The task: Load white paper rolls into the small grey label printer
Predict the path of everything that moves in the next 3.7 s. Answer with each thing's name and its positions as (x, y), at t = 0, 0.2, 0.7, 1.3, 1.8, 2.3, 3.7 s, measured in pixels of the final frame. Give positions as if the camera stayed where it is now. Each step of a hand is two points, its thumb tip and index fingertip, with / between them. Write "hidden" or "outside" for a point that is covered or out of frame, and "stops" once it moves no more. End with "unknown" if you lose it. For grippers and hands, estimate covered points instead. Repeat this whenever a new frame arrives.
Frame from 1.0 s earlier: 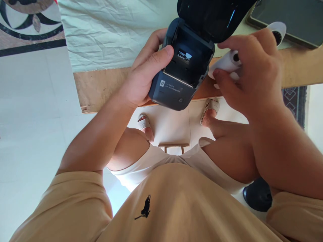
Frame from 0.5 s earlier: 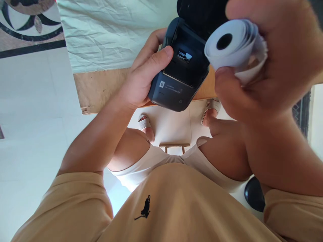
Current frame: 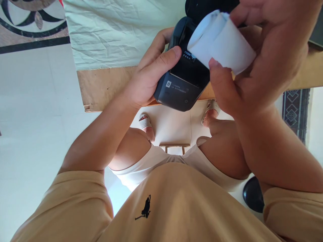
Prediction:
white paper roll: (220, 44) (214, 41) (218, 35) (207, 44) (206, 39) (195, 53) (188, 71)
left hand: (179, 42)/(187, 35) (180, 41)/(187, 35) (181, 44)/(188, 35) (181, 46)/(188, 37) (181, 44)/(187, 36) (182, 45)/(188, 39) (167, 26)/(182, 27)
right hand: (214, 63)/(219, 18) (218, 65)/(214, 16) (222, 49)/(220, 37) (201, 61)/(217, 41) (203, 58)/(213, 45) (199, 66)/(205, 54) (257, 44)/(264, 28)

